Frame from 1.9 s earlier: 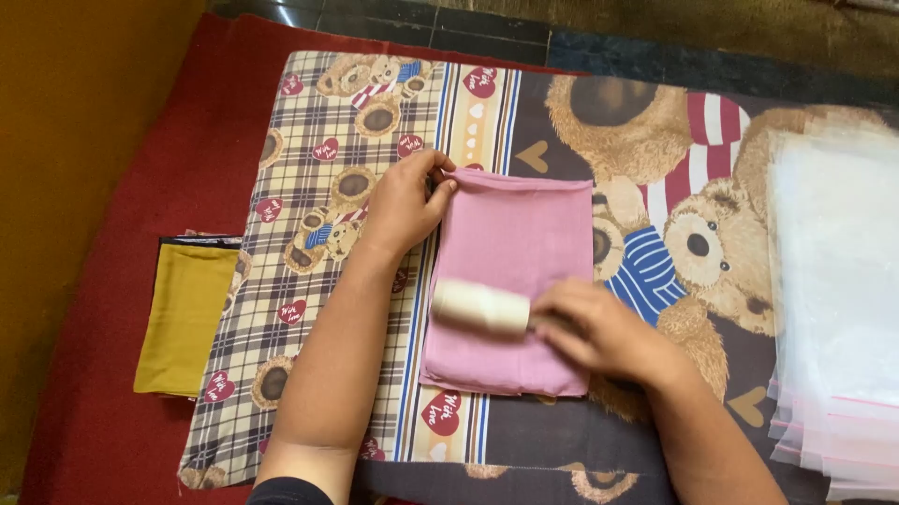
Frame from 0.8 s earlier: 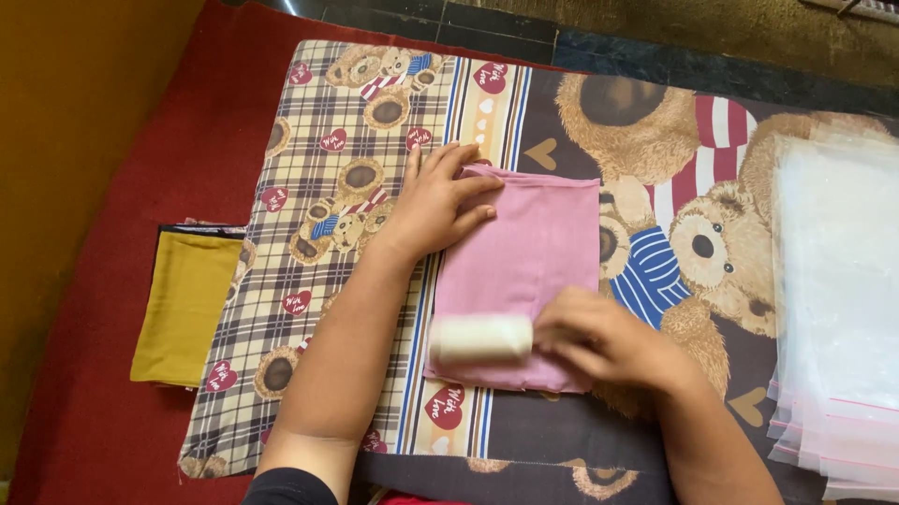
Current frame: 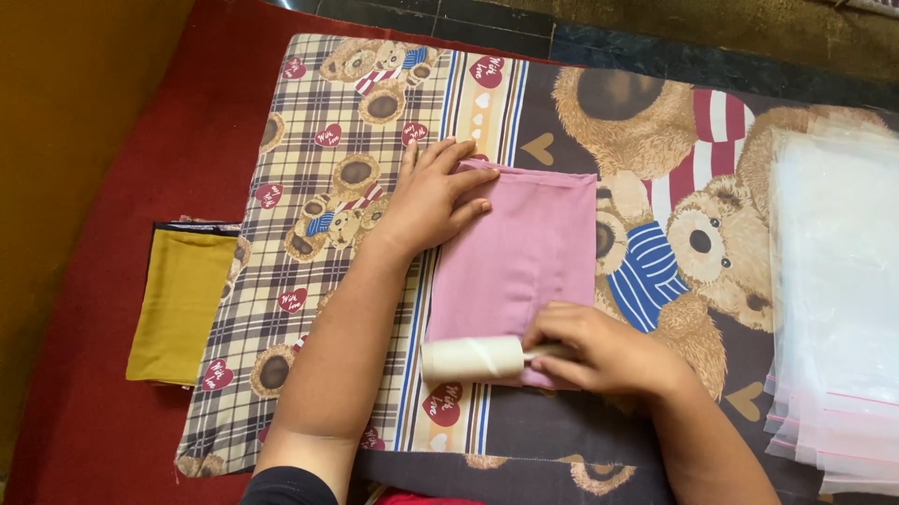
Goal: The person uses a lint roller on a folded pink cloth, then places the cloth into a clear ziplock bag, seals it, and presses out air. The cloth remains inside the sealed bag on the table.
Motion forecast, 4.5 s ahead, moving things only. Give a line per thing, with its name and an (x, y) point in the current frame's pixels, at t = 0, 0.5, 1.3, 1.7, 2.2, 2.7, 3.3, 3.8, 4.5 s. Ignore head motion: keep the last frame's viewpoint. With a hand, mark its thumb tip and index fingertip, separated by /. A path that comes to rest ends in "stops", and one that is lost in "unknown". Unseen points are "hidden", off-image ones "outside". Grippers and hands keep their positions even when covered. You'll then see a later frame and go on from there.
lint roller with white handle: (490, 358) (489, 375) (501, 343) (520, 311) (532, 352) (552, 365) (572, 318) (573, 315) (562, 336)
left hand: (489, 206)/(497, 177) (488, 205)/(495, 178) (489, 204)/(495, 174) (490, 206)/(496, 173) (488, 204)/(494, 174) (541, 250)/(555, 205) (517, 192)/(515, 159) (520, 178)/(518, 175) (531, 209)/(539, 175)
right hand: (536, 360)/(531, 353) (532, 368)/(523, 364) (546, 361)/(534, 349) (565, 340)/(557, 333) (577, 368)/(566, 359) (596, 374)/(586, 365) (614, 342)/(606, 326) (615, 336)/(609, 327) (606, 353)/(595, 343)

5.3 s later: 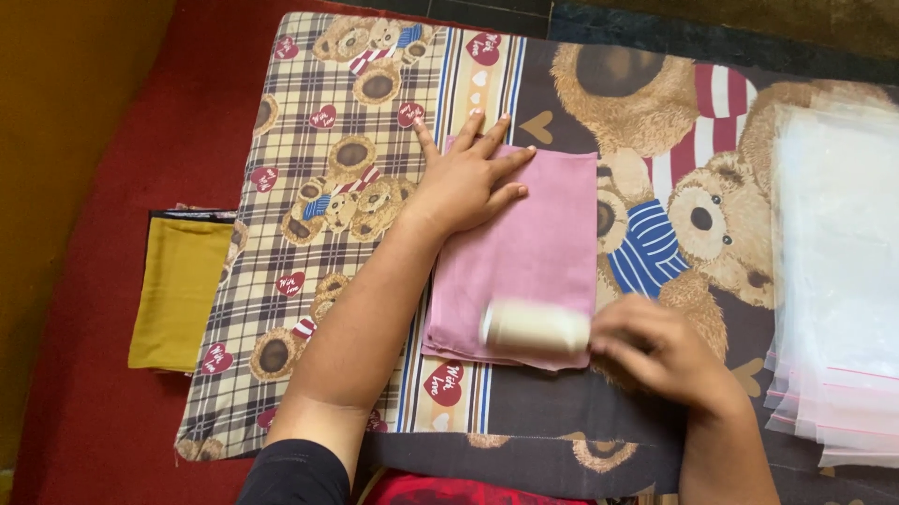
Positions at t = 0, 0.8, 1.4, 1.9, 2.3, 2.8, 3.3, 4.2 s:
lint roller with white handle: (553, 330) (568, 287) (534, 326) (500, 339) (478, 356) (571, 202) (573, 190) (513, 236)
left hand: (531, 187)/(533, 150) (488, 142)/(471, 131) (479, 141)/(463, 142) (479, 142)/(465, 142) (479, 142)/(465, 141) (513, 126)/(523, 125) (584, 365)/(624, 301) (572, 405)/(611, 351)
right hand: (598, 345)/(586, 333) (607, 321)/(605, 300) (578, 345)/(567, 330) (547, 346)/(535, 336) (525, 360)/(513, 351) (606, 227)/(607, 208) (607, 217)/(611, 203) (552, 246)/(547, 238)

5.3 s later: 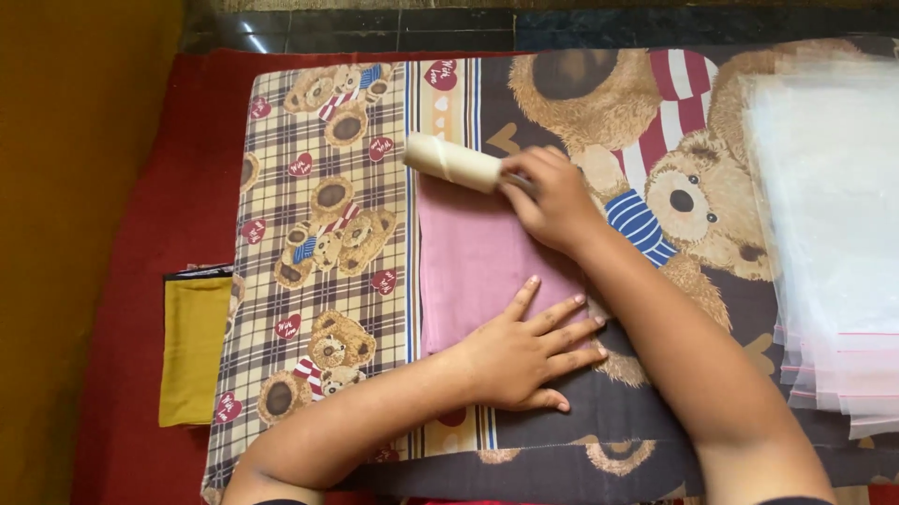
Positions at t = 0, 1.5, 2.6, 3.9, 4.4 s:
lint roller with white handle: (468, 167) (544, 167) (578, 256) (565, 292) (541, 291)
left hand: (570, 409)/(603, 351) (566, 411)/(600, 355) (544, 193)/(554, 191) (528, 198)/(541, 177) (500, 181)/(508, 161)
right hand: (502, 184)/(503, 176) (574, 195)/(573, 184) (618, 266)/(610, 253) (606, 307)/(598, 295) (584, 310)/(573, 297)

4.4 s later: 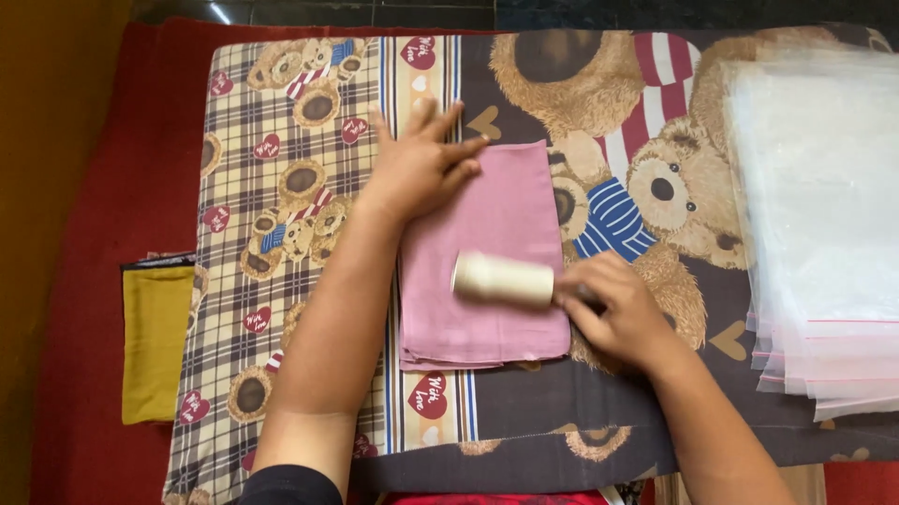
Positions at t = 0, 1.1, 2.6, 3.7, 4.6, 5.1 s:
lint roller with white handle: (521, 282) (542, 267) (626, 236) stops
left hand: (480, 167)/(488, 147) (464, 162)/(468, 143) (438, 372)/(437, 325) (434, 309)/(436, 309) (429, 334)/(431, 334) (453, 300)/(466, 296)
right hand: (564, 300)/(554, 288) (577, 307)/(572, 295) (550, 302)/(553, 286) (543, 306)/(549, 290) stops

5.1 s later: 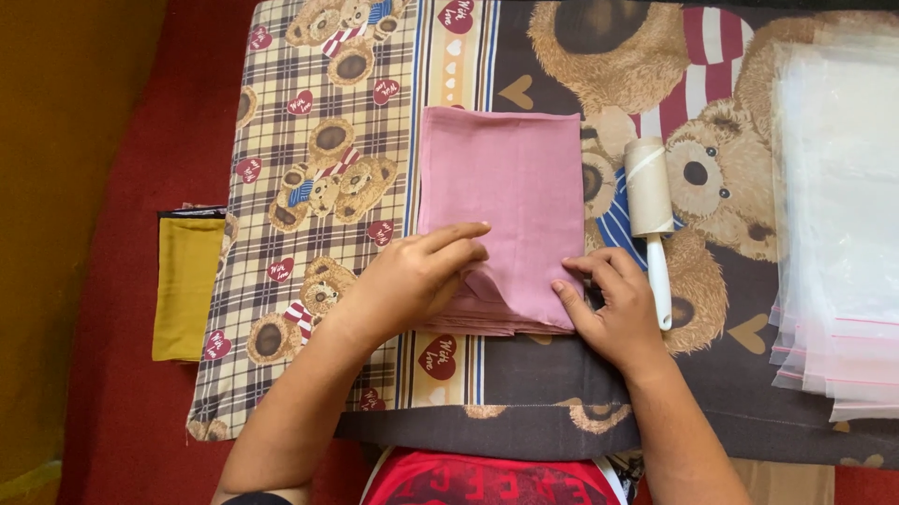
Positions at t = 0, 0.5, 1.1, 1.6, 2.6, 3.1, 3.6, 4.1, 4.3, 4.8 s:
left hand: (469, 262)/(482, 259) (445, 284)/(482, 272) (431, 309)/(475, 282) (428, 310)/(461, 288) (458, 219)/(459, 182) (464, 152)/(449, 108) (507, 291)/(499, 228) (473, 286)/(468, 228) (484, 297)/(476, 239) (482, 315)/(477, 257)
right hand: (555, 280)/(562, 263) (556, 281)/(563, 262) (556, 279)/(563, 262) (556, 277)/(561, 261) (547, 295)/(547, 286) (546, 301)/(544, 291) (538, 295)/(529, 257) (524, 324)/(532, 262) (518, 324)/(527, 263) (515, 362)/(519, 294)

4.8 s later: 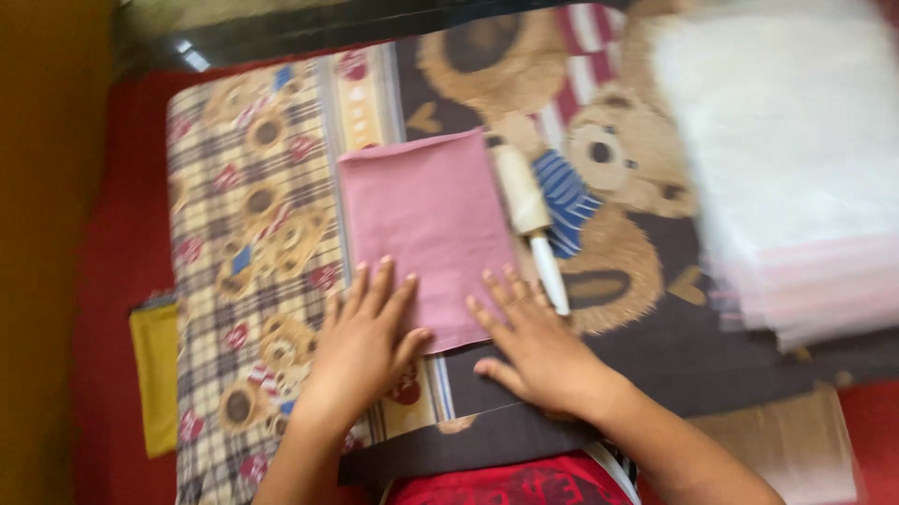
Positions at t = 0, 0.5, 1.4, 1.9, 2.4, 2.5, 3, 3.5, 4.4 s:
lint roller with white handle: (531, 215) (531, 215) (531, 215) (531, 215) (531, 215) (531, 215) (518, 214) (653, 192) (638, 188)
clear ziplock bag: hidden hidden (882, 187) (636, 202) (410, 229) (409, 228) (405, 227) (418, 226) (406, 223)
left hand: (429, 333)/(416, 278) (671, 301)/(671, 288) (717, 209)/(745, 207) (561, 112)/(575, 120) (335, 194)/(347, 189) (331, 201)/(355, 195) (442, 341)/(450, 295) (468, 353)/(477, 294) (432, 332)/(447, 321)
right hand: (475, 369)/(464, 303) (679, 368)/(666, 349) (860, 313)/(845, 300) (608, 339)/(594, 329) (388, 390)/(392, 374) (431, 353)/(435, 345) (535, 275)/(543, 265) (669, 250)/(674, 237) (614, 235)/(624, 231)

